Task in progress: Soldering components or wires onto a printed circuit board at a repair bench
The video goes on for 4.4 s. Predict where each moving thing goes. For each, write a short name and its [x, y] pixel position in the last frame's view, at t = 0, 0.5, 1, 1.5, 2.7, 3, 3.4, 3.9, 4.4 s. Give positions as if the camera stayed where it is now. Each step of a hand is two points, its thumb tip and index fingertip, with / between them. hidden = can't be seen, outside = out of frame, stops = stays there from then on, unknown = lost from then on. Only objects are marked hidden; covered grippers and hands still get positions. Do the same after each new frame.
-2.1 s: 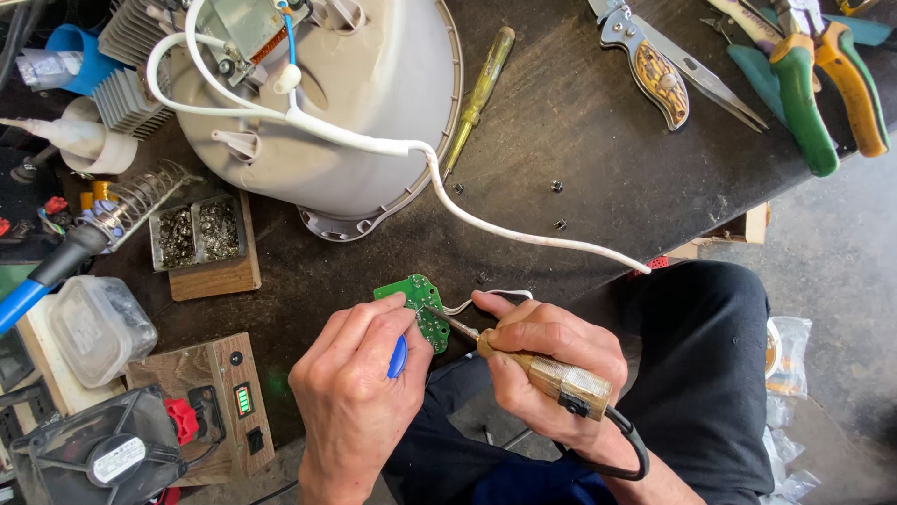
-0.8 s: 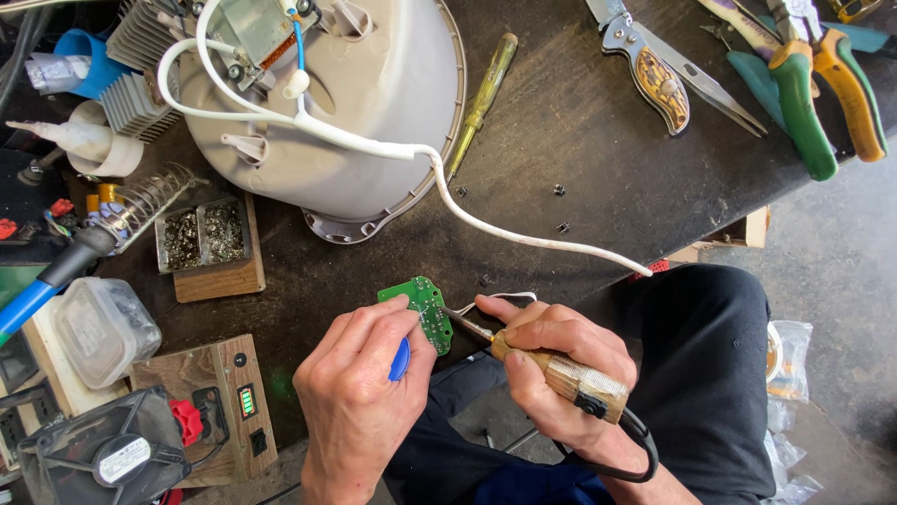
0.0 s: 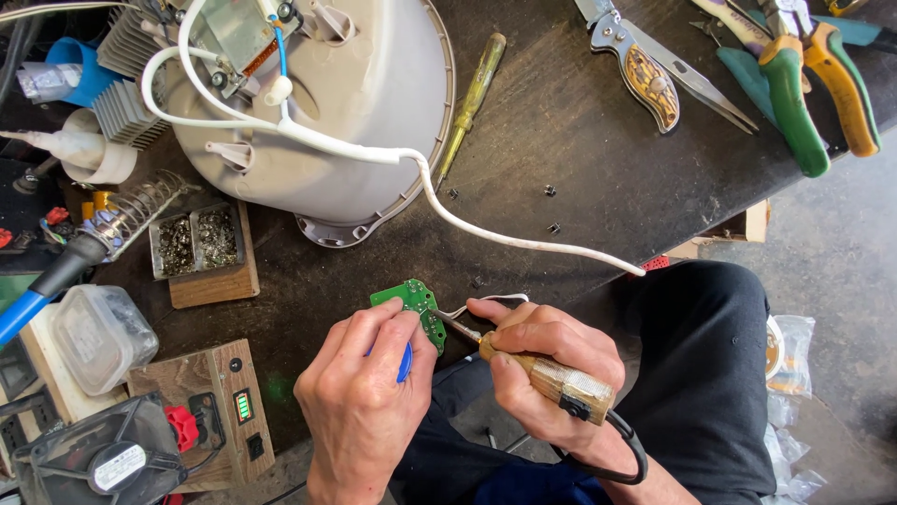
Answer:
blue spool of solder wire: [404, 363] [405, 361] [409, 358] [413, 358] [361, 394] [395, 369] [408, 362] stops
left hand: [408, 316]/[414, 320] [408, 316]/[415, 319] [409, 311]/[417, 317] [414, 313]/[417, 318] [383, 345]/[383, 349] [406, 324]/[411, 332] [412, 321]/[418, 329] stops
right hand: [491, 346]/[494, 350] [493, 346]/[496, 350] [491, 346]/[496, 351] [490, 344]/[495, 353] [509, 355]/[506, 354] [503, 350]/[503, 353] [505, 349]/[506, 350] [502, 349]/[503, 346] [497, 346]/[500, 349]

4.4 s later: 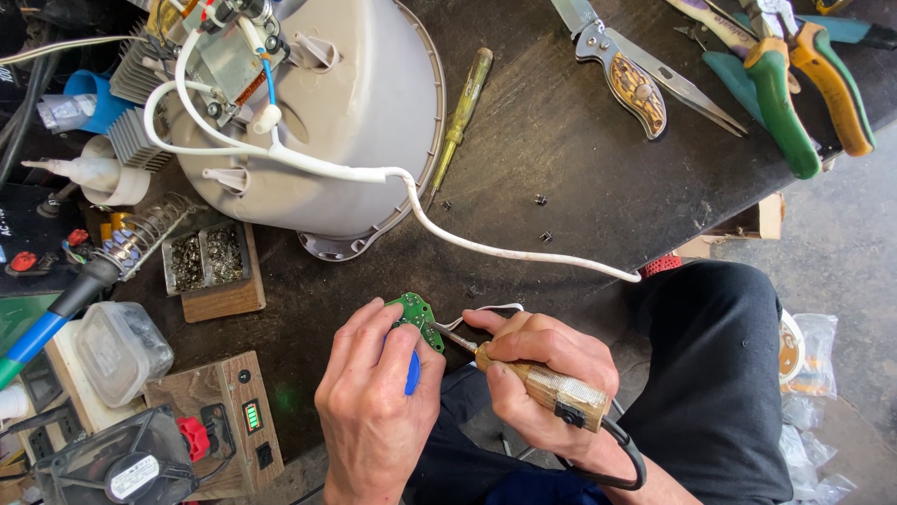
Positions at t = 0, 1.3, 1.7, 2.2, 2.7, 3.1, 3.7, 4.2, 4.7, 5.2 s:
wooden-handled soldering iron: [537, 382] [548, 387] [531, 388] [516, 381] [516, 384] [520, 379] [523, 377] [518, 375] stops
green circuit board: [412, 328] [409, 342] [399, 350] [394, 344] [395, 345] [395, 345] [397, 341] [401, 339] stops
blue spool of solder wire: [409, 372] [361, 387] [325, 411] [356, 363] [312, 368] [281, 315] stops
left hand: [410, 329]/[413, 341] [389, 342]/[389, 346] [354, 367]/[351, 361] [375, 328]/[376, 331] [338, 332]/[340, 328] [262, 317]/[262, 314] [378, 349]/[360, 314] [365, 343]/[364, 334] [377, 339]/[374, 326] [381, 326]/[384, 332]
right hand: [488, 355]/[492, 358] [510, 371]/[505, 360] [498, 370]/[493, 358] [478, 360]/[488, 354] [479, 363]/[484, 352] [485, 358]/[490, 348] [489, 358]/[494, 347] [480, 354]/[488, 344] [475, 355]/[483, 345] [472, 354]/[484, 345]

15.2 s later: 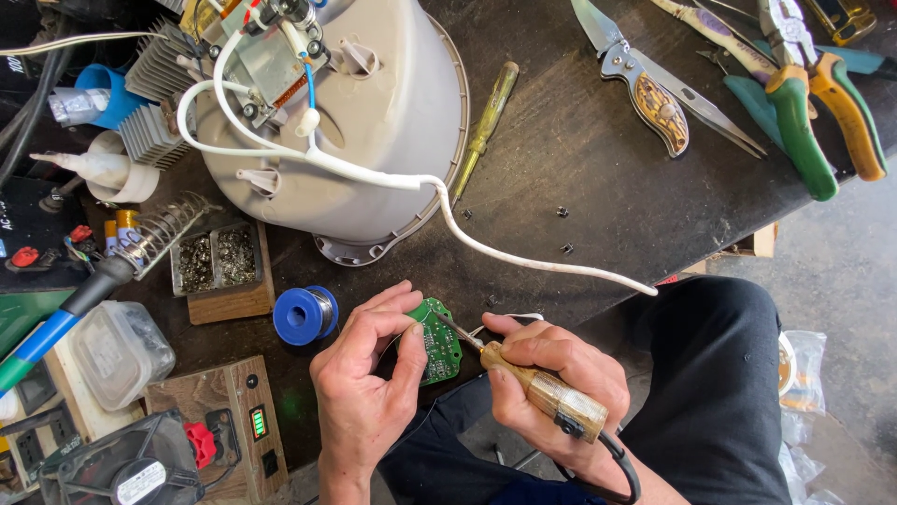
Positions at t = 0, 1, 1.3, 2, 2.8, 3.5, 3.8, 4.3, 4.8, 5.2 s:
wooden-handled soldering iron: [537, 386] [549, 387] [550, 389] [547, 388] [547, 387] [547, 388] [555, 388] [560, 386] [561, 423] [577, 415]
left hand: [413, 329]/[416, 333] [415, 327]/[418, 331] [422, 326]/[424, 328] [425, 327]/[427, 326] [426, 323]/[427, 325] [419, 327]/[423, 332] [417, 328]/[420, 334] [399, 332]/[402, 331] [435, 391]/[434, 383] [430, 368]/[435, 365]
right hand: [492, 368]/[512, 359] [510, 366]/[519, 360] [510, 363]/[524, 362] [505, 365]/[518, 361] [506, 365]/[518, 361] [505, 367]/[520, 363] [515, 367]/[527, 362] [530, 374]/[540, 359] [534, 414]/[541, 396] [542, 406]/[550, 391]

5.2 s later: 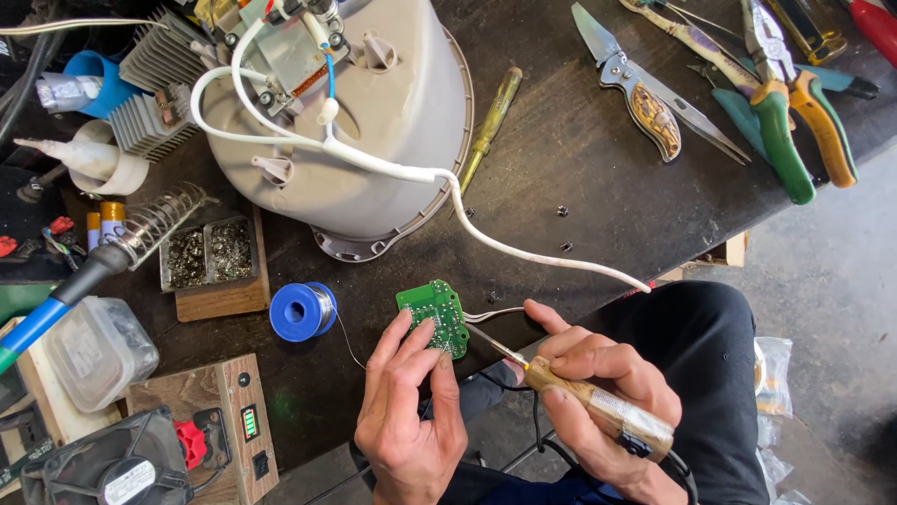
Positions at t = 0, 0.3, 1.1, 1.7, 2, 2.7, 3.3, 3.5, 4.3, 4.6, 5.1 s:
left hand: [437, 358]/[440, 356] [447, 352]/[446, 351] [453, 344]/[454, 343] [455, 341]/[456, 340] [455, 340]/[457, 340] [457, 337]/[458, 336] [458, 338]/[458, 335] [455, 339]/[454, 341] [452, 343]/[452, 343] [453, 340]/[454, 339] [453, 339]/[457, 335]
right hand: [551, 391]/[558, 377] [554, 379]/[563, 373] [541, 371]/[555, 369] [539, 369]/[550, 365] [538, 366]/[551, 365] [536, 372]/[551, 367] [538, 373]/[549, 368] [539, 373]/[551, 368] [545, 369]/[556, 363] [541, 373]/[549, 364] [531, 371]/[542, 364]

